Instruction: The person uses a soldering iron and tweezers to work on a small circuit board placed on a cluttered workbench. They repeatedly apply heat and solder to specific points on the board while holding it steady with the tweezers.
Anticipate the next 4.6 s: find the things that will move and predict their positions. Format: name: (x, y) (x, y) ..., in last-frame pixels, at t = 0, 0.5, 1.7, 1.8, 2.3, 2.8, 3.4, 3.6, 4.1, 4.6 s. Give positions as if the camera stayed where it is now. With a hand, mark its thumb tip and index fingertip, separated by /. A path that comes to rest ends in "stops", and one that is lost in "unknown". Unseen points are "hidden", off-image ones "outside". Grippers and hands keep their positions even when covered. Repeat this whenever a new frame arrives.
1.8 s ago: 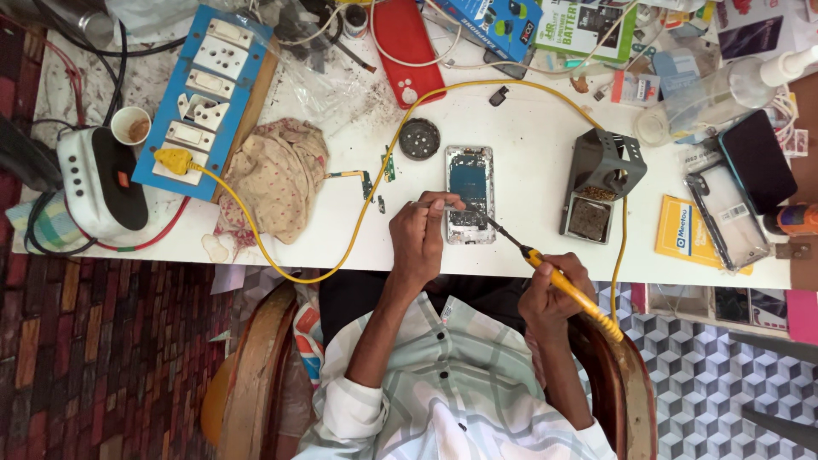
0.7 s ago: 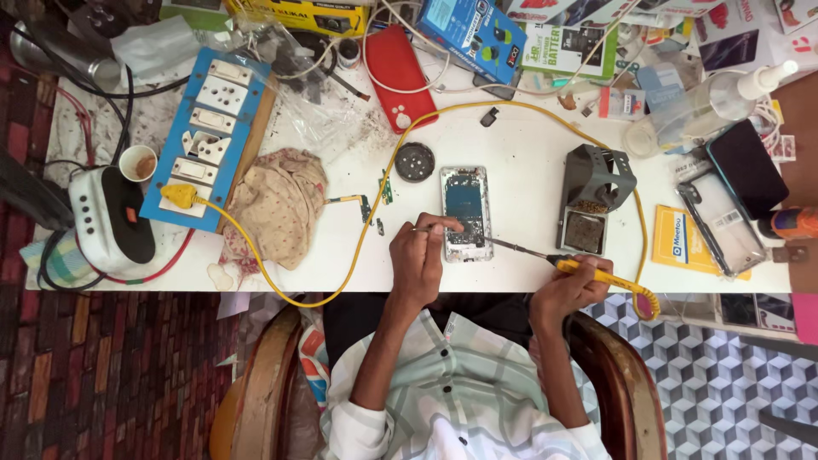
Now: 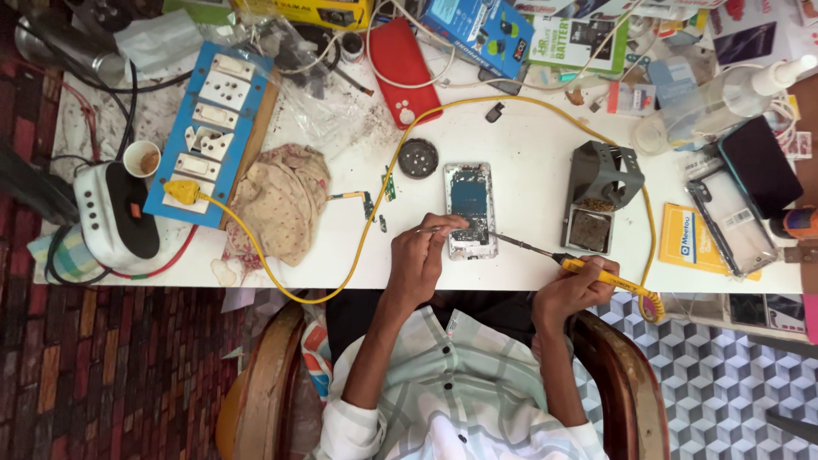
right hand: (602, 260)/(584, 265) (599, 250)/(580, 256) (606, 252)/(589, 260) (607, 251)/(589, 260) (608, 247)/(586, 252) (608, 244)/(586, 251) (605, 245)/(582, 252) (603, 244)/(580, 251) (601, 241)/(579, 248) (609, 258)/(593, 265)

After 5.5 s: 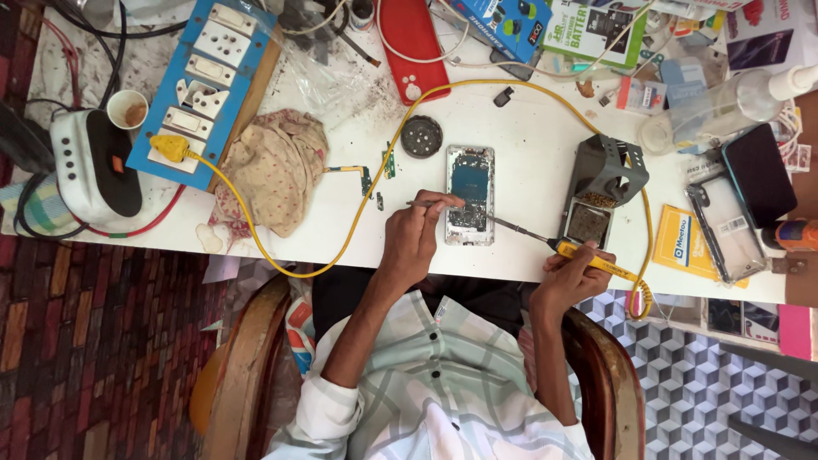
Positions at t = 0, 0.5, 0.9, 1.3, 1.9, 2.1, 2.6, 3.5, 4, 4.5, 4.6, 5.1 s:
yellow soldering iron: (567, 250) (568, 247) (566, 246) (569, 245) (561, 242) (560, 242) (563, 241) (558, 244) (554, 247) (531, 270) (529, 269) (530, 276)
right hand: (595, 242)/(578, 258) (595, 241)/(579, 252) (594, 239)/(578, 253) (596, 235)/(582, 252) (588, 234)/(578, 243) (588, 235)/(579, 244) (591, 234)/(577, 244) (580, 236)/(575, 252) (569, 240)/(568, 252) (538, 278)/(543, 273) (535, 280)/(539, 275) (542, 282)/(544, 285)

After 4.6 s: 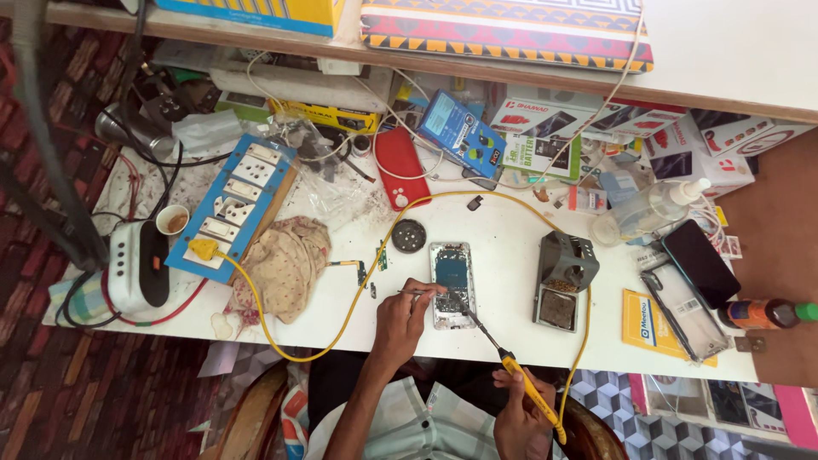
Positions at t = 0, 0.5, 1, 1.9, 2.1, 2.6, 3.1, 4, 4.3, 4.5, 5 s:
yellow soldering iron: (513, 365) (514, 372) (568, 351) (551, 307) (567, 308) (553, 299) (547, 305) (540, 306) stops
metal tweezers: (426, 291) (421, 292) hidden hidden hidden (407, 311) (403, 273) (418, 268) (419, 272) (420, 278) (429, 280)
opened phone with exposed circuit board: (451, 285) (451, 285) (452, 294) (429, 303) (435, 303) (435, 287) (442, 284) (437, 290) stops
left hand: (428, 292)/(433, 295) (424, 290)/(428, 291) (429, 284)/(439, 269) (413, 307)/(405, 293) (414, 308)/(404, 297) (412, 314)/(399, 288) (420, 278)/(417, 255) (424, 262)/(419, 243) (424, 267)/(423, 252) (428, 272)/(427, 259) (423, 267)/(428, 271)
right hand: (518, 375)/(523, 372) (526, 377)/(529, 381) (588, 361)/(579, 352) (589, 297)/(562, 291) (604, 316)/(585, 304) (579, 302)/(561, 297) (572, 307)/(554, 301) (564, 301)/(546, 301) (558, 296)/(541, 298) stops

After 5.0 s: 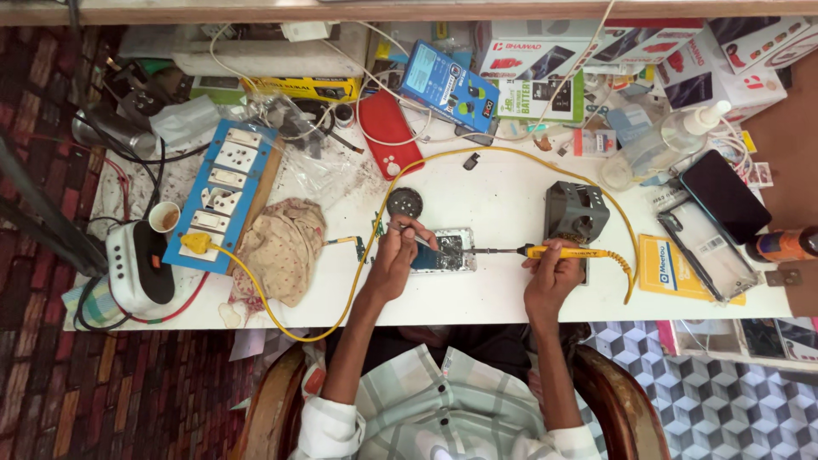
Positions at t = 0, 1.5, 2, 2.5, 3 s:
left hand: (412, 227)/(419, 231) (412, 236)/(424, 245) stops

